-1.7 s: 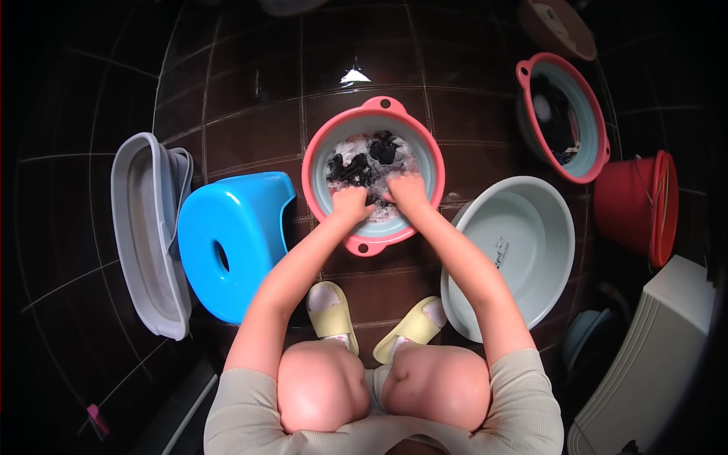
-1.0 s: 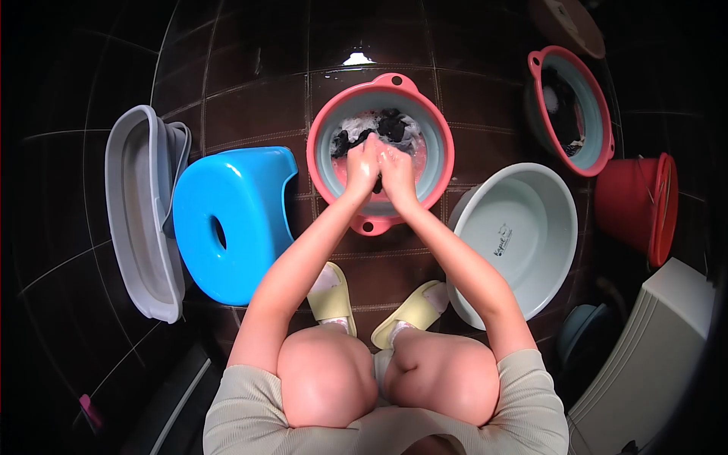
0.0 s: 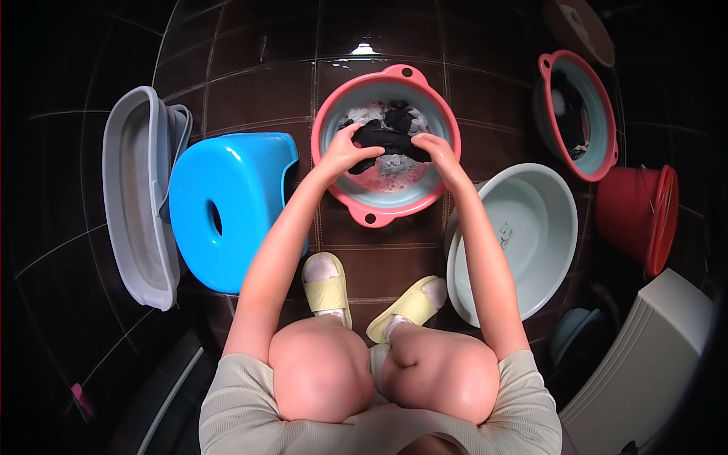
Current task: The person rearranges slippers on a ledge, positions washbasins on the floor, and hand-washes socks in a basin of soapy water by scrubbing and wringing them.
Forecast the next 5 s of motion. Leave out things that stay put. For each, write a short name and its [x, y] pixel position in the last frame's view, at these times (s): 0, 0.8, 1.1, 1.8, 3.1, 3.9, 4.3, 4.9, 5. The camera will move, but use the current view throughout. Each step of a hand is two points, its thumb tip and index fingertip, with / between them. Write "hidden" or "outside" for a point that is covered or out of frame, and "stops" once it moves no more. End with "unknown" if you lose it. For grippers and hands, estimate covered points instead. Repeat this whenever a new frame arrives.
black sock with red heart: [387, 141] [385, 173] [380, 162] [369, 167] [401, 167] [397, 150] [397, 147] [398, 157] [399, 157]
left hand: [381, 152]/[373, 136] [373, 175]/[363, 169] [381, 135]/[384, 149] [375, 129]/[388, 141] [392, 176]/[392, 161] [390, 145]/[388, 138] [389, 149]/[385, 144] [385, 139]/[381, 133] [381, 136]/[377, 132]
right hand: [417, 139]/[410, 143] [395, 172]/[405, 167] [393, 146]/[395, 159] [378, 144]/[382, 159] [391, 140]/[397, 154] [404, 154]/[405, 150] [409, 148]/[409, 142] [423, 135]/[416, 130] [420, 136]/[415, 132]

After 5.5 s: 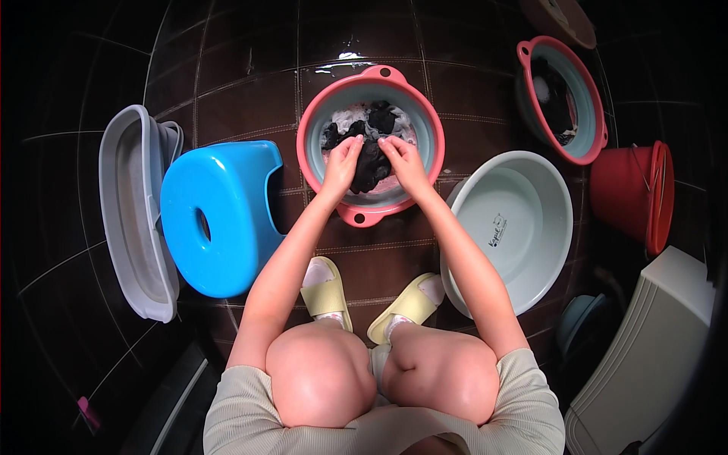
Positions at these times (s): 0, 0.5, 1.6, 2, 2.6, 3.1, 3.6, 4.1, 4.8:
black sock with red heart: [371, 165] [368, 167] [370, 169] [381, 181] [368, 175] [383, 182] [384, 152] [371, 165] [368, 149]
left hand: [360, 138]/[362, 155] [373, 164]/[367, 167] [373, 135]/[377, 149] [384, 138]/[389, 161] [371, 125]/[381, 145] [386, 137]/[391, 159] [376, 156]/[366, 166] [367, 167]/[351, 160] [364, 133]/[363, 143]
right hand: [379, 143]/[378, 150] [390, 142]/[387, 146] [374, 137]/[381, 150] [386, 126]/[383, 141] [374, 130]/[374, 145] [388, 122]/[389, 140] [418, 125]/[407, 135] [376, 163]/[387, 159] [379, 134]/[382, 144]

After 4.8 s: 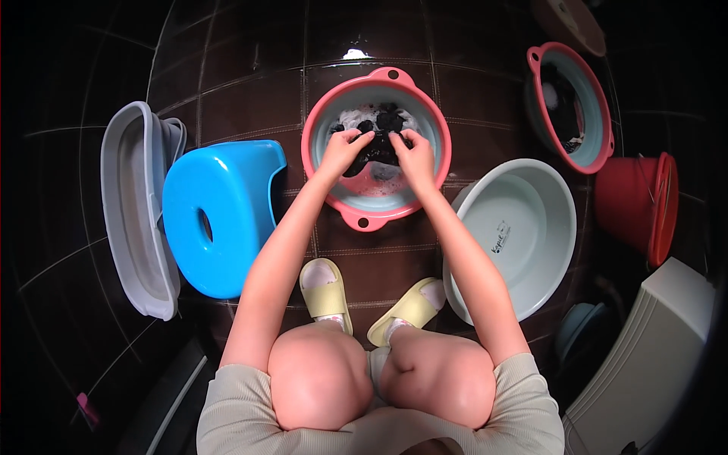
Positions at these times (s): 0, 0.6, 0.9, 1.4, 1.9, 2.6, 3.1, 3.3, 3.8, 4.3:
black sock with red heart: [378, 151] [387, 178] [376, 177] [392, 176] [387, 161] [375, 166] [378, 176] [379, 164] [376, 186] [381, 180]
left hand: [374, 134]/[373, 145] [387, 133]/[395, 153] [382, 135]/[391, 153] [391, 133]/[402, 147] [371, 154]/[362, 148] [364, 155]/[365, 162] [369, 154]/[361, 155] [371, 144]/[365, 154] [379, 130]/[389, 146] [379, 128]/[390, 148]
right hand: [390, 136]/[393, 146] [393, 135]/[392, 150] [388, 139]/[386, 155] [397, 134]/[396, 147] [406, 142]/[412, 145] [389, 161]/[395, 153] [381, 170]/[395, 168] [389, 153]/[397, 155] [386, 139]/[381, 153] [386, 131]/[383, 146]

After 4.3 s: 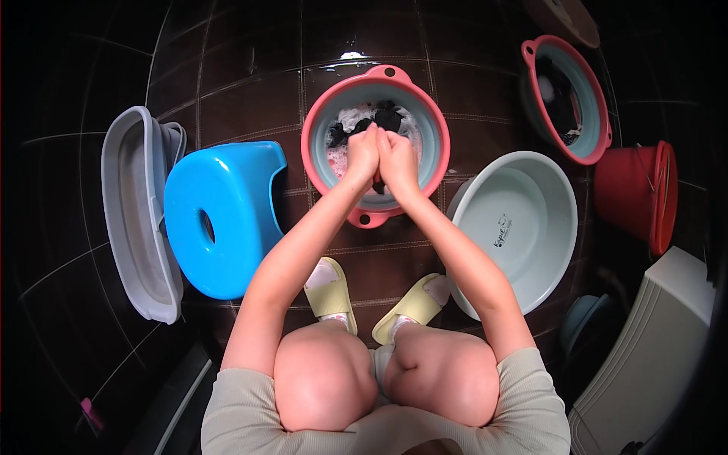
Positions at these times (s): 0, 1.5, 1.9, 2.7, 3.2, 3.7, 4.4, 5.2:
black sock with red heart: [379, 177] [384, 146] [377, 159] [377, 173] [380, 160] [372, 176] [376, 179] [384, 160]
left hand: [376, 126]/[387, 145] [358, 118]/[356, 128] [374, 123]/[372, 133] [374, 154]/[364, 147] [376, 144]/[371, 151] [371, 126]/[385, 147] [374, 130]/[385, 147] [371, 135]/[367, 141]
right hand: [383, 128]/[380, 144] [411, 132]/[402, 133] [382, 136]/[375, 135] [383, 155]/[397, 158] [393, 137]/[400, 146] [379, 133]/[380, 152] [380, 127]/[381, 148] [398, 137]/[399, 149]

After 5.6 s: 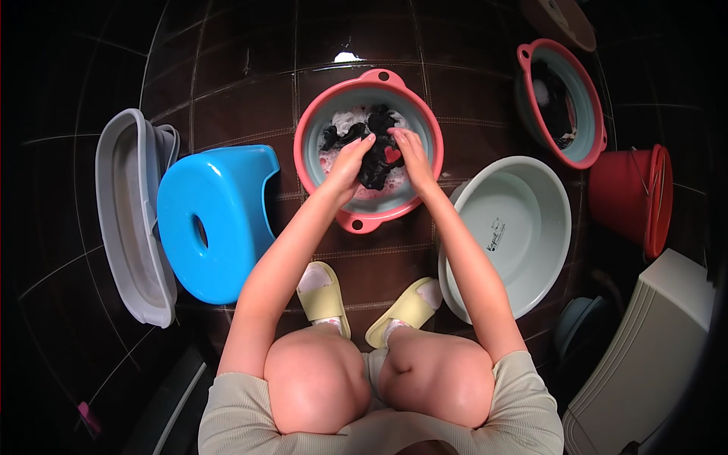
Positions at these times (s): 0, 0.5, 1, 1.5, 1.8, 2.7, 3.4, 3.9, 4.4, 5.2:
black sock with red heart: [379, 159] [369, 177] [376, 166] [370, 179] [379, 178] [384, 155] [370, 172] [369, 159] [372, 179] [372, 176]
left hand: [371, 137]/[382, 141] [362, 154]/[350, 162] [363, 145]/[357, 157] [372, 129]/[380, 151] [372, 133]/[382, 154] [373, 118]/[387, 142] [358, 154]/[348, 158] [360, 142]/[356, 152] [372, 131]/[381, 148] [372, 127]/[380, 148]
right hand: [402, 134]/[397, 129] [374, 158]/[387, 165] [381, 145]/[388, 156] [377, 139]/[377, 160] [376, 125]/[378, 147] [401, 133]/[397, 132] [379, 161]/[389, 165] [382, 147]/[385, 154] [374, 138]/[376, 158] [377, 136]/[376, 157]

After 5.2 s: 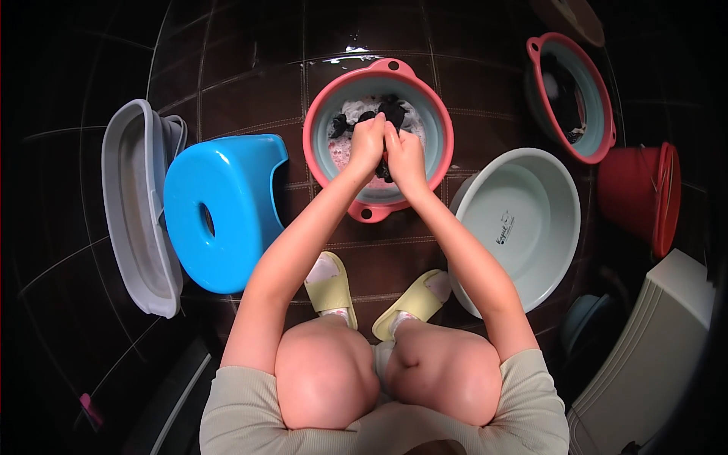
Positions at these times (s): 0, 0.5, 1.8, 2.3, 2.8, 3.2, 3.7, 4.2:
black sock with red heart: [383, 165] [386, 156] [381, 143] [384, 157] [377, 164] [390, 164] [375, 158] [388, 161]
left hand: [383, 116]/[391, 137] [390, 126]/[398, 143] [368, 135]/[369, 137] [377, 116]/[382, 132] [376, 111]/[384, 131] [378, 113]/[391, 129] [373, 114]/[386, 131] [387, 138]/[394, 143]
right hand: [388, 124]/[388, 146] [406, 125]/[403, 129] [405, 126]/[401, 129] [382, 122]/[389, 134] [386, 120]/[381, 136] [387, 111]/[385, 127] [380, 117]/[381, 132] [397, 135]/[387, 142]

